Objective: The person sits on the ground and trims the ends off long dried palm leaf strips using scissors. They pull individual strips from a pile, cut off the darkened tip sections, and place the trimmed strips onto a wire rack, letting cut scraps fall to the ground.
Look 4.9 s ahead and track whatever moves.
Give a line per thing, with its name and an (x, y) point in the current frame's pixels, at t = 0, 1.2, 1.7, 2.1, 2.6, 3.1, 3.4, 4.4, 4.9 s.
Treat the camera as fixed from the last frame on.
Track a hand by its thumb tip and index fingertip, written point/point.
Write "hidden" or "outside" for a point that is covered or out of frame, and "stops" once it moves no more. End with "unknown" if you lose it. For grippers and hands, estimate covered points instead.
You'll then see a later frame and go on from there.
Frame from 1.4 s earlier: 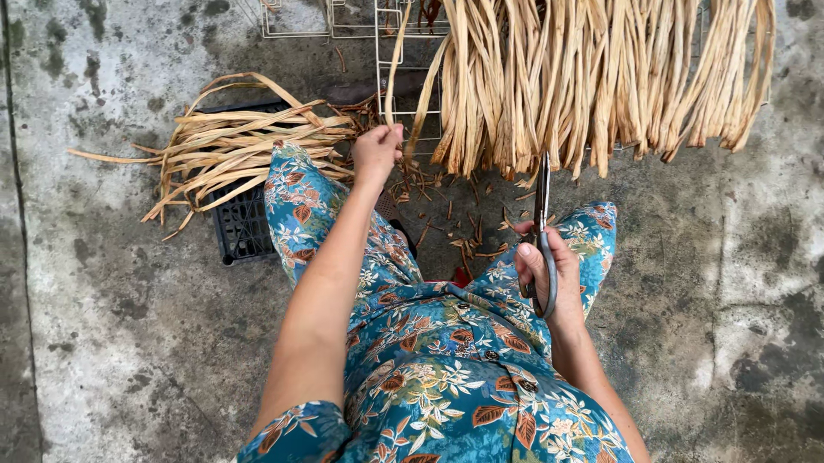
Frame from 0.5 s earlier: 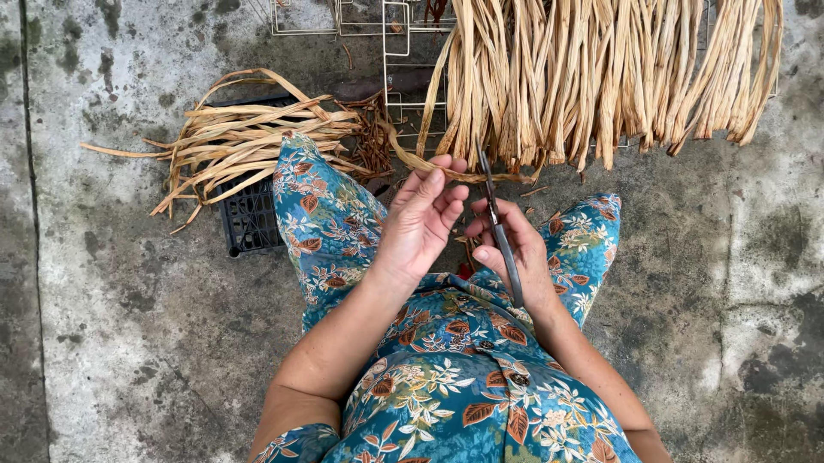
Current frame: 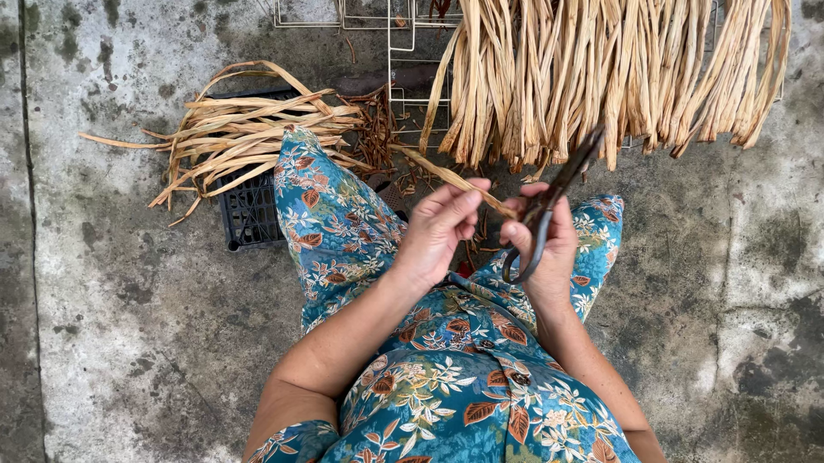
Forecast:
large dark metal scissors: (547, 202) (501, 260) (513, 216) (539, 201) (524, 205) (476, 223) (505, 217) (493, 195) (501, 220)
long dried tan leaf strip: (444, 175) (361, 152) (398, 217) (396, 221) (406, 225) (295, 153) (262, 166) (159, 88) hidden
left hand: (474, 195)/(485, 181) (349, 87)/(359, 64) (432, 186)/(455, 150) (426, 210)/(452, 181) (431, 199)/(442, 202) (270, 142)/(285, 136) (182, 151)/(194, 130) (125, 88)/(112, 83) (332, 120)/(318, 101)
right hand: (503, 224)/(523, 194) (501, 283)/(509, 260) (504, 254)/(503, 202) (519, 231)/(520, 185) (486, 236)/(497, 200) (465, 248)/(464, 225) (487, 235)/(490, 209) (474, 216)/(477, 191) (484, 240)/(488, 215)

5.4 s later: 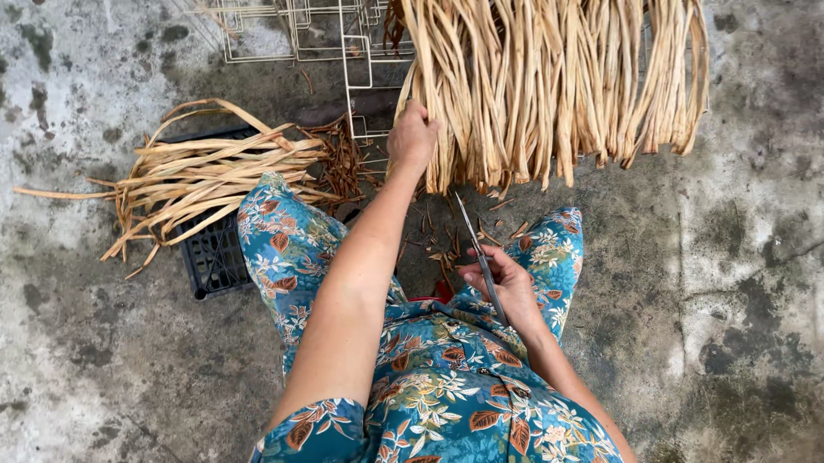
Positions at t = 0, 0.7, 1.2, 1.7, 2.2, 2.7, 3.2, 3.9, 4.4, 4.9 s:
large dark metal scissors: (482, 257) (525, 198) (517, 197) (481, 241) (478, 237) (497, 214) (520, 210) (469, 242) (577, 240) (537, 313)
long dried tan leaf strip: (422, 71) (362, 126) (428, 227) (424, 171) (436, 168) (439, 180) (441, 192) (451, 190) (520, 154) (473, 213)
left hand: (442, 117)/(425, 112) (367, 201)/(371, 199) (446, 246)/(431, 218) (439, 213)/(431, 198) (455, 215)/(443, 210) (470, 229)/(461, 220) (413, 190)/(393, 181) (460, 201)/(465, 194) (436, 87)/(415, 73) (427, 80)/(466, 95)
right hand: (467, 277)/(471, 252) (479, 228)/(504, 190) (469, 222)/(497, 185) (451, 289)/(475, 215) (445, 277)/(475, 216) (460, 249)/(480, 207) (480, 233)/(497, 205) (451, 255)/(459, 232) (538, 262)/(556, 228) (526, 326)/(515, 292)

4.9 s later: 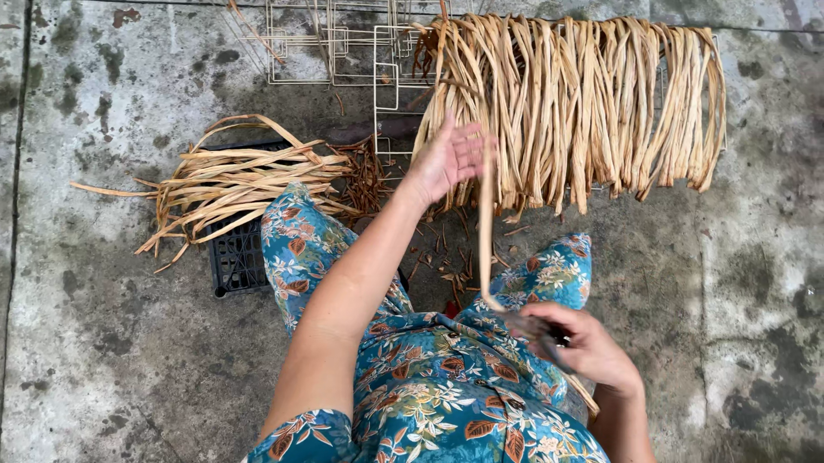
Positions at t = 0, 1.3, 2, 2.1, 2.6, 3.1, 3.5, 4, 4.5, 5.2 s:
large dark metal scissors: (543, 336) (526, 255) (484, 300) (493, 289) (480, 243) (489, 218) (499, 233) (489, 189) (485, 156) (511, 168)
long dried tan leaf strip: (485, 231) (415, 279) (351, 247) (348, 256) (448, 215) (217, 200) (123, 161) hidden hidden hidden
long dried tan leaf strip: hidden hidden hidden hidden hidden hidden hidden hidden (438, 93) (358, 45)
left hand: (449, 106)/(485, 121) (468, 223)/(479, 220) (291, 166)/(307, 157) (296, 172)/(282, 152) (455, 309)/(458, 281) (257, 207)/(248, 187) (188, 142)/(185, 136) (307, 147)/(307, 134) (444, 126)/(429, 114) (400, 104)/(403, 106)
right hand: (532, 348)/(523, 313) (507, 287)/(516, 247) (482, 316)/(489, 292) (489, 307)/(496, 287) (461, 266)/(469, 241) (474, 232)/(478, 208) (487, 247)/(490, 228) (471, 198)/(480, 176) (466, 153)/(479, 133) (494, 178)/(495, 166)

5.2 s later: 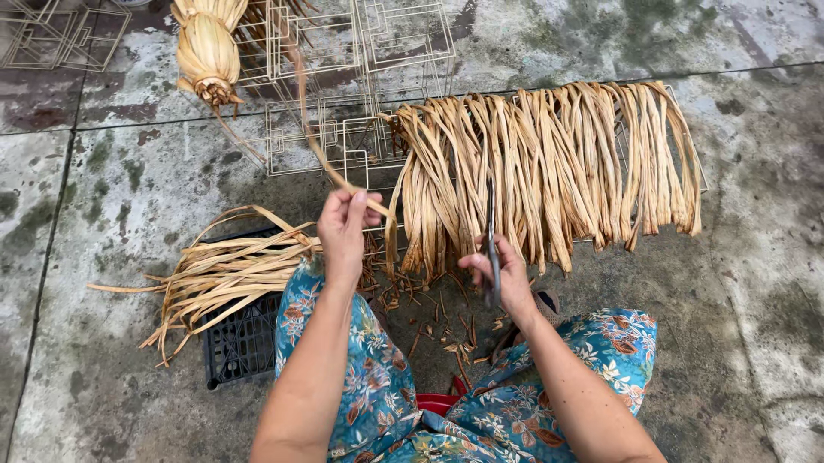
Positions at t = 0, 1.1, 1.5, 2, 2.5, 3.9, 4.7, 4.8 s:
large dark metal scissors: (491, 242) (419, 361) (429, 371) (442, 363) (479, 332) (437, 378) (442, 384) (446, 381)
long dried tan leaf strip: (315, 148) (398, 323) (351, 292) (376, 304) (382, 335) (396, 384) (406, 387) (410, 388)
left hand: (363, 195)/(368, 196) (382, 314)/(396, 319) (339, 272)/(346, 258) (314, 273)/(322, 247) (361, 310)/(370, 284) (392, 353)/(390, 337) (415, 361)/(399, 341) (416, 362)/(401, 343)
right hand: (473, 254)/(474, 240) (421, 374)/(408, 355) (427, 388)/(412, 368) (445, 382)/(429, 359) (450, 369)/(455, 295) (412, 421)/(428, 352) (410, 425)/(434, 352) (415, 424)/(434, 356)

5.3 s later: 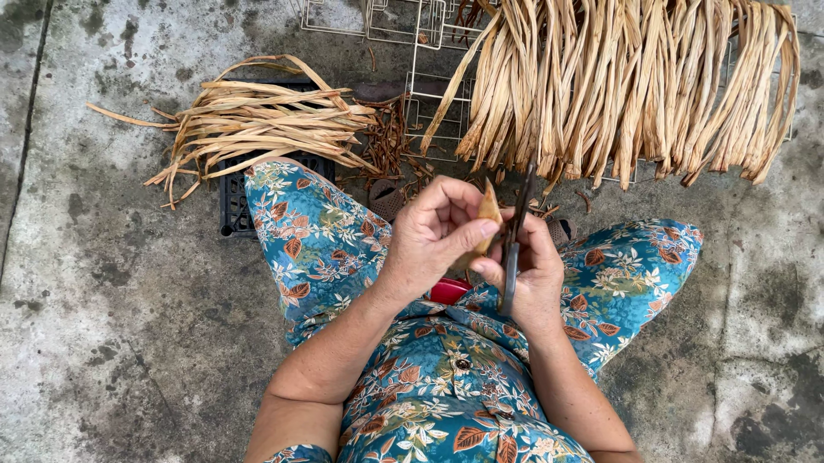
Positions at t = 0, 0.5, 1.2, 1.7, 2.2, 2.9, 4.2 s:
large dark metal scissors: (515, 234) (646, 264) (550, 317) (530, 260) (527, 247) (525, 274) (586, 207)
long dried tan leaf strip: (480, 242) (512, 271) (377, 222) (391, 294) (385, 298) (462, 266) (102, 126)
left hand: (490, 228)/(481, 207) (478, 230)/(509, 242) (307, 149)/(319, 128) (427, 245)/(446, 222) (417, 245)/(431, 227) (480, 290)/(501, 264) (160, 96)/(108, 42)
right hand: (475, 261)/(498, 221) (590, 292)/(603, 252) (547, 337)/(537, 308) (521, 291)/(510, 244) (504, 273)/(504, 248) (520, 295)/(511, 269) (573, 219)/(571, 201)

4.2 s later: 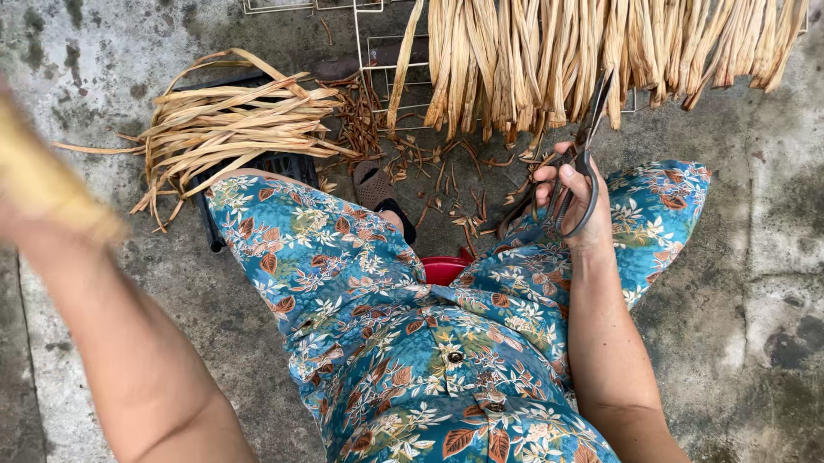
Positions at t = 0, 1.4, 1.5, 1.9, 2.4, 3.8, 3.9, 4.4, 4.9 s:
large dark metal scissors: (578, 152) (555, 159) (553, 157) (556, 161) (561, 154) (512, 161) (506, 163) (514, 183) (534, 151)
long dried tan leaf strip: hidden hidden hidden (465, 27) outside (455, 210) (453, 214) (453, 220) (462, 215)
left hand: (97, 128)/(20, 83) (489, 51)/(485, 53) (491, 52)/(485, 56) (494, 71)/(491, 77) outside (443, 212)/(445, 184) (442, 210)/(443, 183) (449, 207)/(446, 193) (479, 167)/(471, 154)
right hand: (566, 167)/(562, 147) (538, 173)/(537, 154) (537, 173)/(536, 154) (538, 172)/(538, 151) (543, 167)/(543, 147) (457, 192)/(488, 144) (458, 193)/(486, 148) (468, 197)/(499, 163) (502, 162)/(526, 122)

